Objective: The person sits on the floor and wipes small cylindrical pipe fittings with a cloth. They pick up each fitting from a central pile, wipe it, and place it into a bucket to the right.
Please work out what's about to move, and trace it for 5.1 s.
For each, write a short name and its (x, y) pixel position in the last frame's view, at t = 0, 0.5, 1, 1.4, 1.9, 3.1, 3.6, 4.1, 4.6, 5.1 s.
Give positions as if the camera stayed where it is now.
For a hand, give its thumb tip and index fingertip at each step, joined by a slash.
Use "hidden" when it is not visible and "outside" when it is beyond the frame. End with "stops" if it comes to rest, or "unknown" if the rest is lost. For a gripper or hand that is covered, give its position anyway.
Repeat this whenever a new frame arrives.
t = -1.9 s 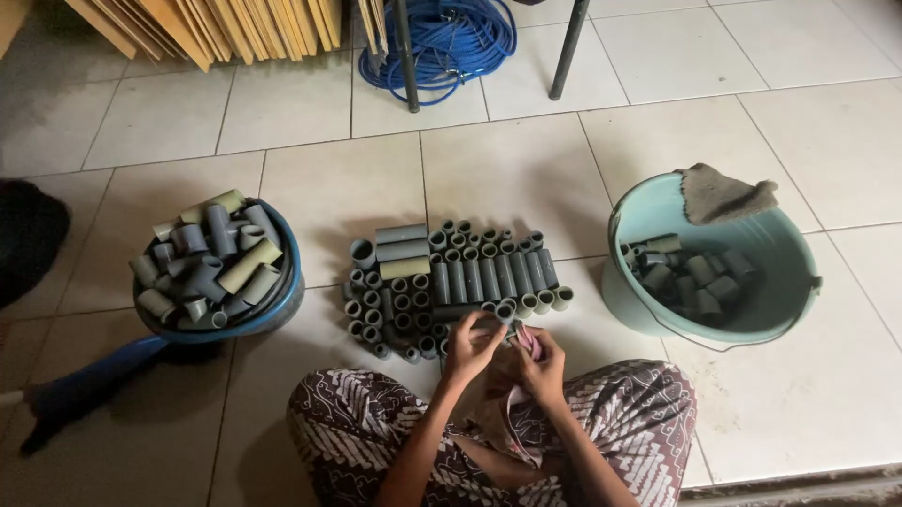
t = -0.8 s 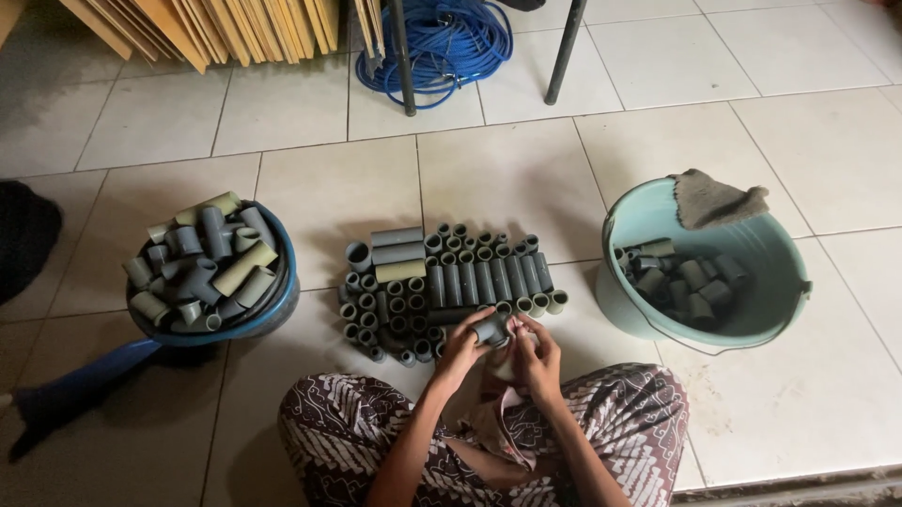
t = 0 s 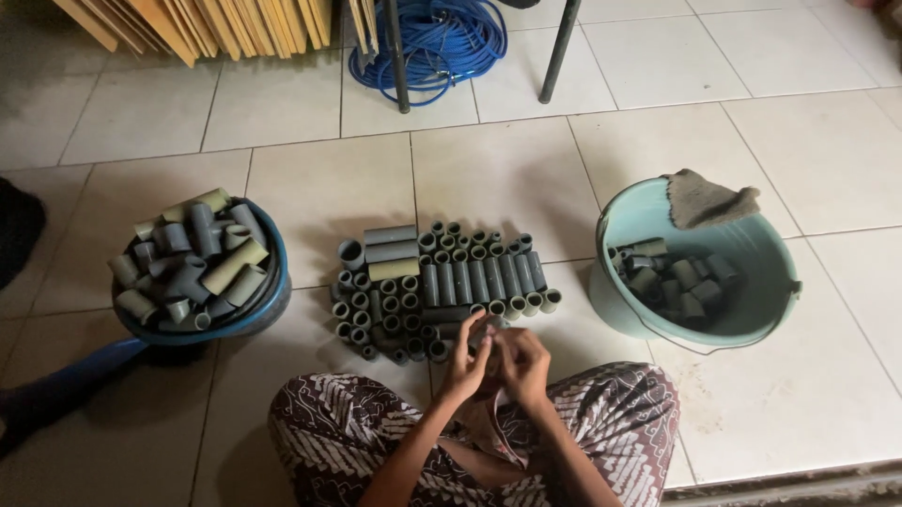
grey PVC tee fitting: (483, 332) (486, 341) (488, 330) (496, 341) (494, 337) (483, 327) (472, 327) (473, 324) (463, 322) (463, 321)
left hand: (488, 343)/(486, 314) (509, 354)/(486, 309) (490, 335)/(479, 315) (494, 345)/(489, 324) (487, 338)/(490, 320) (486, 330)/(484, 314) (487, 337)/(454, 303) (483, 336)/(460, 310) (480, 333)/(451, 298) (487, 335)/(451, 295)
right hand: (494, 337)/(503, 352) (505, 327)/(504, 325) (493, 335)/(493, 342) (500, 333)/(494, 337) (507, 333)/(499, 334) (501, 342)/(491, 339) (500, 338)/(492, 333) (498, 347)/(483, 347) (488, 347)/(474, 339) (493, 342)/(477, 334)

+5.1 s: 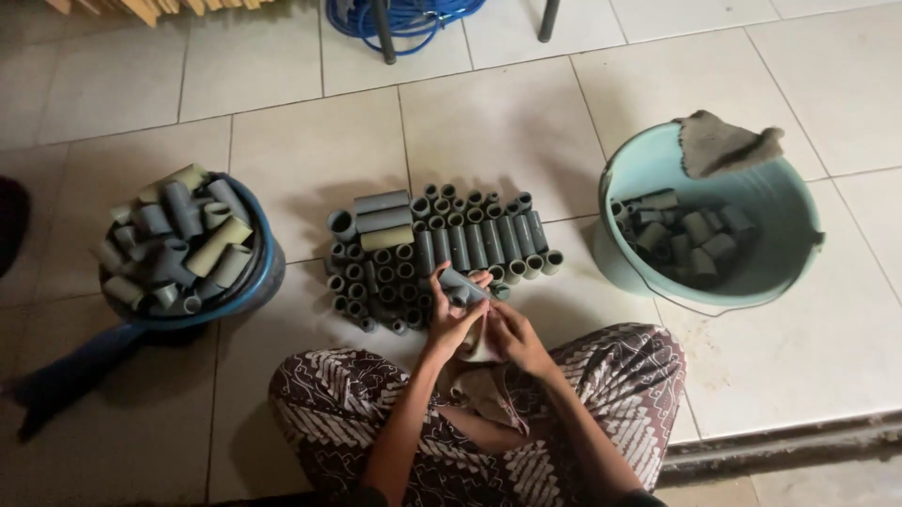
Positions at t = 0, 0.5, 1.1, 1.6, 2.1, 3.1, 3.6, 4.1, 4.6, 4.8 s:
grey PVC tee fitting: (461, 289) (460, 283) (469, 281) (467, 282) (461, 286) (489, 307) (480, 317) (484, 305) (474, 297) (472, 300)
left hand: (487, 302)/(447, 262) (485, 303)/(447, 257) (480, 304)/(457, 261) (478, 290)/(454, 260) (459, 271)/(466, 261) (493, 312)/(491, 304) (493, 325)/(492, 312) (496, 299)/(485, 292) (485, 301)/(466, 276) (487, 301)/(464, 282)
right hand: (492, 311)/(475, 303) (491, 311)/(473, 304) (490, 326)/(471, 308) (463, 318)/(461, 316) (510, 299)/(503, 290) (499, 320)/(493, 321) (490, 333)/(483, 334) (502, 315)/(507, 321) (495, 316)/(495, 319) (488, 314)/(485, 321)

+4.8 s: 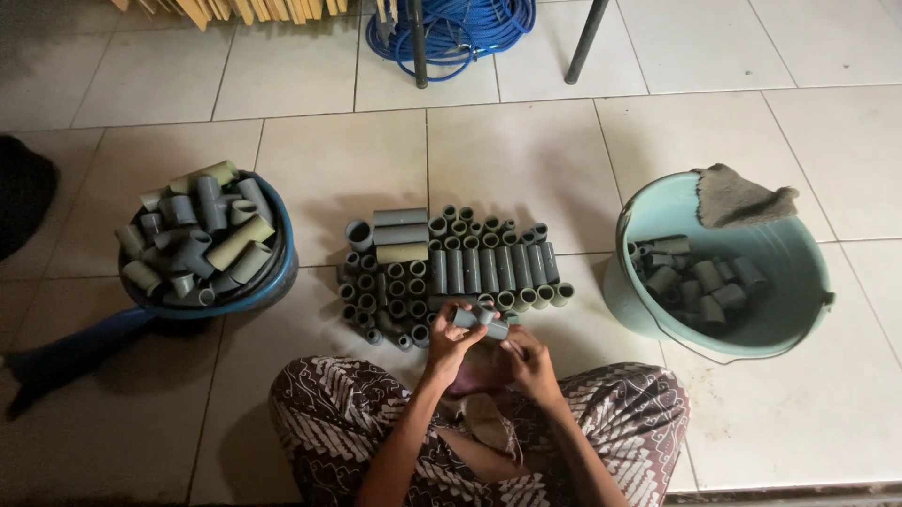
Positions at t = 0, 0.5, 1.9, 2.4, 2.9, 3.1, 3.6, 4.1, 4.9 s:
grey PVC tee fitting: (482, 323) (483, 317) (479, 314) (467, 309) (478, 313) (476, 311) (483, 314) (474, 314) (488, 314)
left hand: (497, 326)/(476, 304) (501, 332)/(490, 301) (506, 333)/(482, 324) (484, 321)/(466, 291) (508, 335)/(475, 301) (504, 329)/(474, 302) (499, 332)/(475, 302) (496, 329)/(470, 302) (496, 326)/(491, 311)
right hand: (498, 338)/(493, 344) (501, 344)/(488, 338) (496, 332)/(486, 339) (524, 325)/(508, 323) (505, 329)/(494, 318) (501, 336)/(495, 339) (506, 334)/(505, 319) (501, 345)/(502, 320) (518, 336)/(519, 314)

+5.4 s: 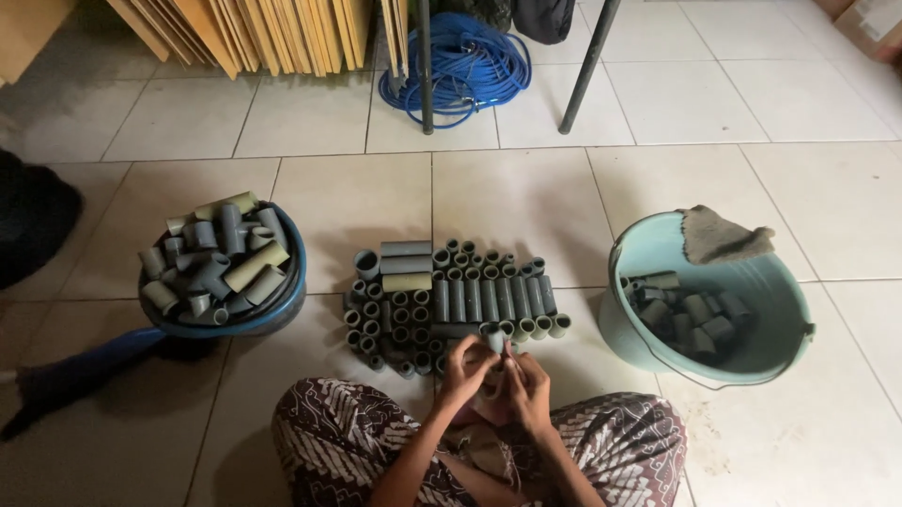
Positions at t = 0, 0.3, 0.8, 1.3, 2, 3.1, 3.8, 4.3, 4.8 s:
grey PVC tee fitting: (490, 342) (503, 348) (488, 338) (490, 342) (493, 337) (488, 341) (483, 351) (482, 341) (487, 309)
left hand: (500, 356)/(493, 345) (512, 365)/(509, 353) (485, 338)/(491, 335) (499, 352)/(496, 338) (497, 351)/(487, 325) (492, 351)/(486, 338) (490, 361)/(478, 339) (492, 353)/(479, 330) (500, 314)/(468, 284)
right hand: (509, 361)/(500, 367) (521, 359)/(520, 338) (522, 353)/(520, 336) (510, 355)/(511, 338) (508, 357)/(515, 336) (506, 359)/(494, 369) (501, 362)/(492, 366) (508, 364)/(499, 357) (527, 366)/(514, 363)

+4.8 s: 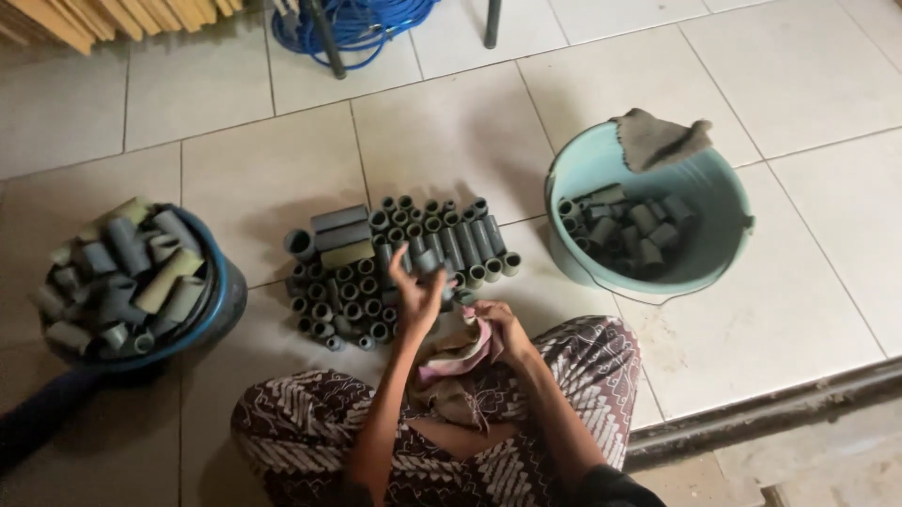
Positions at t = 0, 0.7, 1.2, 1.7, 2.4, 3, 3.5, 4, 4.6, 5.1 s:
grey PVC tee fitting: (430, 268) (501, 231) stops
pink and beige cloth: (461, 355) (467, 345) (466, 349) (464, 345) (486, 340) (485, 335) (449, 368) (441, 366) stops
pale green PVC fitting: (602, 231) (602, 231) (602, 231) (602, 231) (597, 233) (544, 253) (430, 330) (426, 336) (423, 328) (427, 324)
left hand: (442, 272)/(404, 247) (528, 226)/(512, 217) (526, 229)/(515, 228) (564, 115)/(554, 118) (604, 239)/(594, 235) (545, 269)/(537, 264) (435, 328)/(435, 324) (432, 344)/(439, 328) (429, 338)/(432, 323) (434, 337)/(421, 315)
right hand: (478, 319)/(466, 318) (483, 317)/(470, 318) (484, 315)/(472, 316) (478, 305)/(469, 309) (485, 296)/(482, 305) (519, 305)/(508, 297) (443, 327)/(444, 323) (443, 327)/(438, 325) (439, 331)/(433, 323) (436, 331)/(431, 318)

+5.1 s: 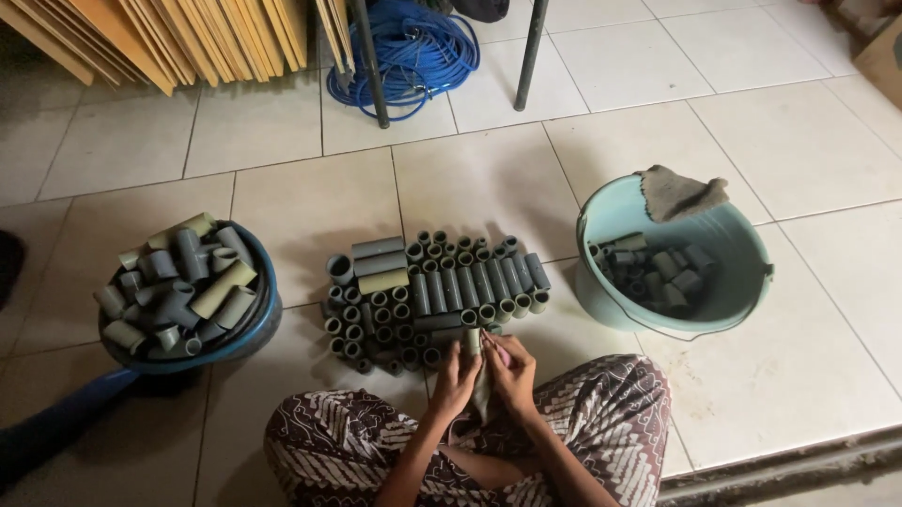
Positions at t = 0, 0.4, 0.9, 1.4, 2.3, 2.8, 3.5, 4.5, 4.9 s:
pink and beige cloth: (486, 383) (481, 385) (484, 384) (478, 386) (477, 382) (473, 384) (484, 394) (474, 398) (480, 401)
pale green PVC fitting: (472, 344) (467, 343) (473, 345) (467, 343) (468, 342) (454, 339) (466, 343) stops
left hand: (479, 357)/(463, 338) (466, 347)/(466, 344) (479, 354)/(465, 352) (464, 347)/(453, 352) (468, 348)/(450, 329) (462, 339)/(449, 335) (479, 352)/(466, 340) (473, 339)/(475, 330) (467, 346)/(479, 322)
right hand: (487, 345)/(483, 333) (482, 360)/(477, 349) (486, 348)/(481, 341) (479, 352)/(473, 346) (473, 347)/(473, 347) (469, 354)/(468, 348) (476, 361)/(463, 350) (464, 366)/(464, 388) (479, 373)/(466, 368)

